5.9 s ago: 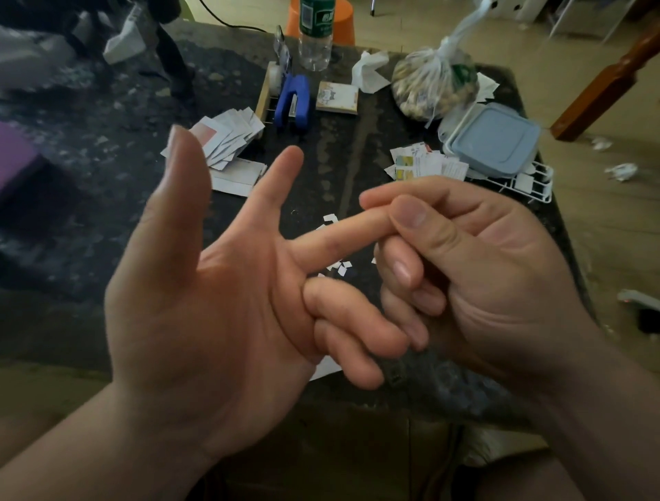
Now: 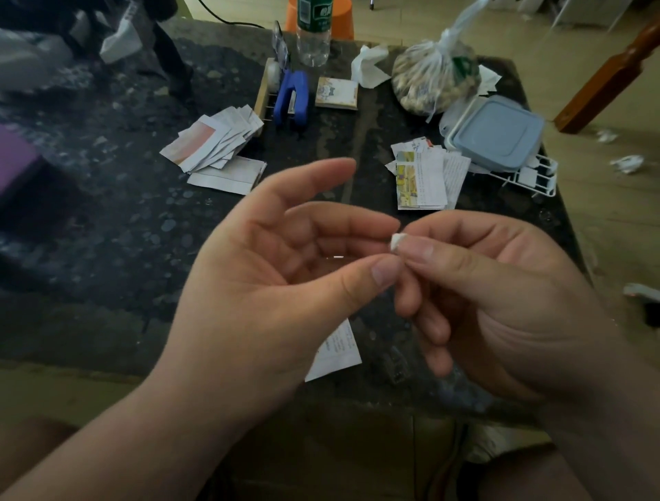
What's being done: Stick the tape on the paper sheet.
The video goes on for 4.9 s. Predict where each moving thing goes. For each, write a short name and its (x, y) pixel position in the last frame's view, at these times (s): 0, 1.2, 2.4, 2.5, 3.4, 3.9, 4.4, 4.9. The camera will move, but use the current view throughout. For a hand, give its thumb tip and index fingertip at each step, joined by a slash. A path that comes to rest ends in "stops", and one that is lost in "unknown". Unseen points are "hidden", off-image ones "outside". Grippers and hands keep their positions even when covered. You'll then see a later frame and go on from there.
white printed paper sheet: (334, 351) (313, 340) (318, 340) stops
small white tape piece: (397, 242) hidden hidden hidden (288, 299) stops
left hand: (403, 268)/(408, 185) (288, 365)/(285, 326) (272, 340)/(287, 292) (275, 340)/(290, 298) (278, 341)/(281, 307) (281, 343)/(279, 309) (281, 342)/(276, 317) (294, 350)/(280, 313)
right hand: (405, 246)/(392, 262) (306, 296)/(309, 302) (293, 294)/(301, 304) (292, 295)/(302, 302) (294, 292)/(301, 302) (297, 291)/(305, 299) (305, 292)/(310, 299) (296, 292)/(302, 299)

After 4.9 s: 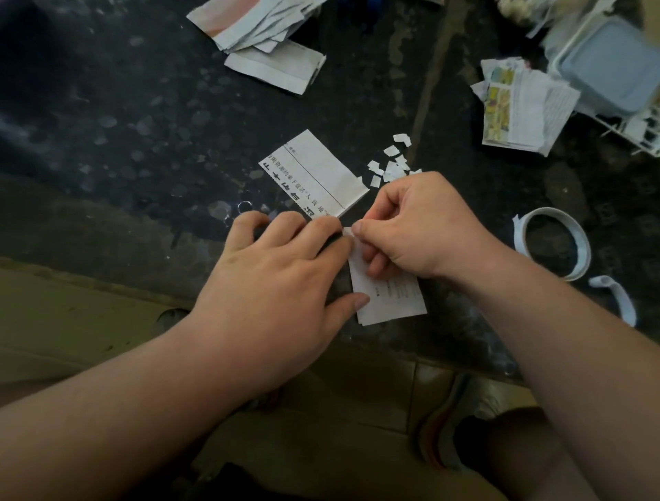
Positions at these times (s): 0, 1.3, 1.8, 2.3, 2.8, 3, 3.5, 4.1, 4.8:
white printed paper sheet: (386, 282) (384, 282) (384, 279) (489, 248) (545, 236) (530, 209) (531, 223) (513, 205) (484, 203)
small white tape piece: (349, 231) (355, 237) (397, 221) (501, 181) (540, 185) (519, 218) hidden hidden hidden
left hand: (362, 290)/(336, 246) (353, 244)/(346, 233) (362, 229)/(355, 246) (500, 210)/(496, 230) (568, 224)/(550, 217) (531, 247)/(509, 244) (526, 250)/(517, 245) (500, 260)/(532, 264) (502, 249)/(516, 254)
right hand: (356, 224)/(365, 233) (350, 240)/(366, 230) (354, 233)/(357, 214) (545, 196)/(503, 204) (567, 214)/(543, 208) (550, 215)/(527, 233) (542, 234)/(528, 247) (537, 253)/(511, 266) (491, 240)/(503, 261)

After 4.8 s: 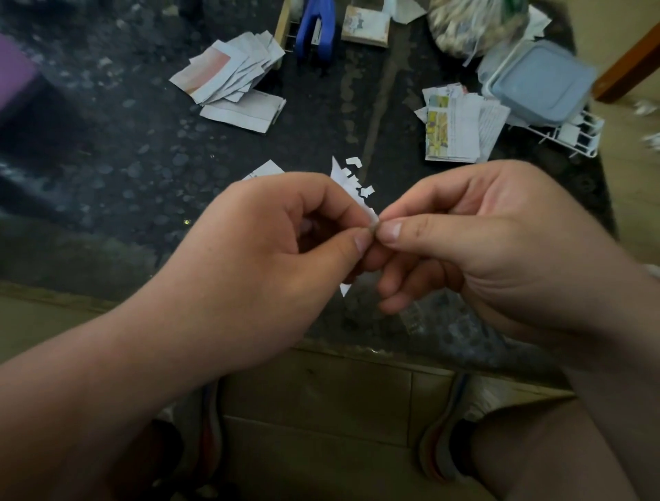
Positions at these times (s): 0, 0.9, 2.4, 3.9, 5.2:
white printed paper sheet: (356, 207) (389, 236) (377, 227) (391, 181) (380, 194)
small white tape piece: hidden (390, 230) (375, 218) (384, 199) (403, 197)
left hand: (373, 240)/(380, 243) (364, 244)/(381, 247) (364, 215)/(374, 234) (358, 194)/(377, 221) (353, 197)/(385, 226)
right hand: (374, 235)/(374, 249) (400, 245)/(390, 254) (381, 220)/(357, 248) (379, 226)/(361, 238) (419, 203)/(401, 220)

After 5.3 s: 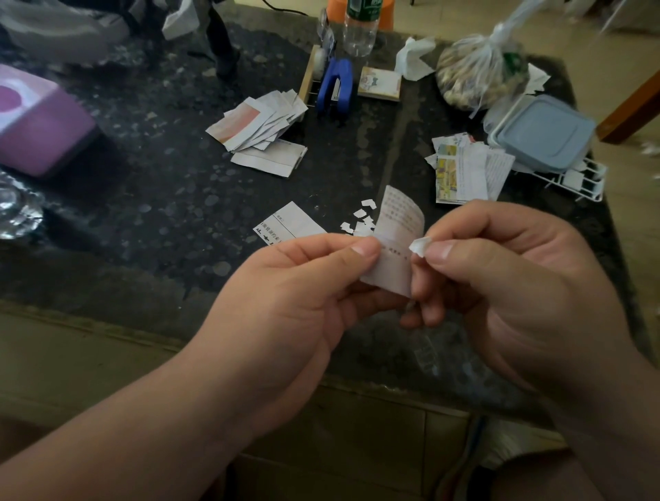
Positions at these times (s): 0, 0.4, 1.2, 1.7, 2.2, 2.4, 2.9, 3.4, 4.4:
white printed paper sheet: (394, 243) (388, 240) (379, 220) (396, 207) (341, 249) (339, 258) (351, 267) (349, 269) (347, 261)
small white tape piece: (419, 246) (403, 252) (394, 247) (395, 242) (396, 239) hidden hidden hidden (368, 236)
left hand: (374, 247)/(397, 265) (376, 248)/(396, 267) (378, 254)/(408, 264) (369, 259)/(394, 265) (315, 259)/(328, 268) (317, 267)/(325, 272) (323, 276)/(333, 283) (325, 276)/(334, 284) (325, 269)/(335, 278)
right hand: (434, 253)/(418, 269) (407, 256)/(410, 265) (406, 249)/(401, 255) (392, 256)/(387, 262) (403, 240)/(399, 240) (401, 234)/(373, 230) (392, 225)/(369, 224) (385, 225)/(371, 235) (373, 233)/(368, 251)

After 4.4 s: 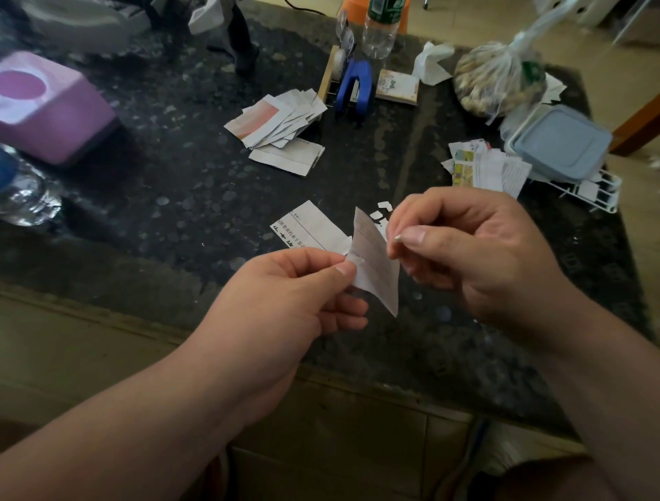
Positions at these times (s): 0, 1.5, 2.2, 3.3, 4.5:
white printed paper sheet: (373, 261) (407, 232) (426, 208) (405, 203) (379, 201)
left hand: (350, 269)/(361, 278) (385, 274)/(410, 283) (400, 260)/(420, 261) (408, 249)/(413, 260) (379, 248)/(406, 260)
right hand: (403, 236)/(397, 253) (393, 272)/(410, 278) (411, 269)/(419, 272) (418, 253)/(425, 253) (407, 269)/(411, 257)

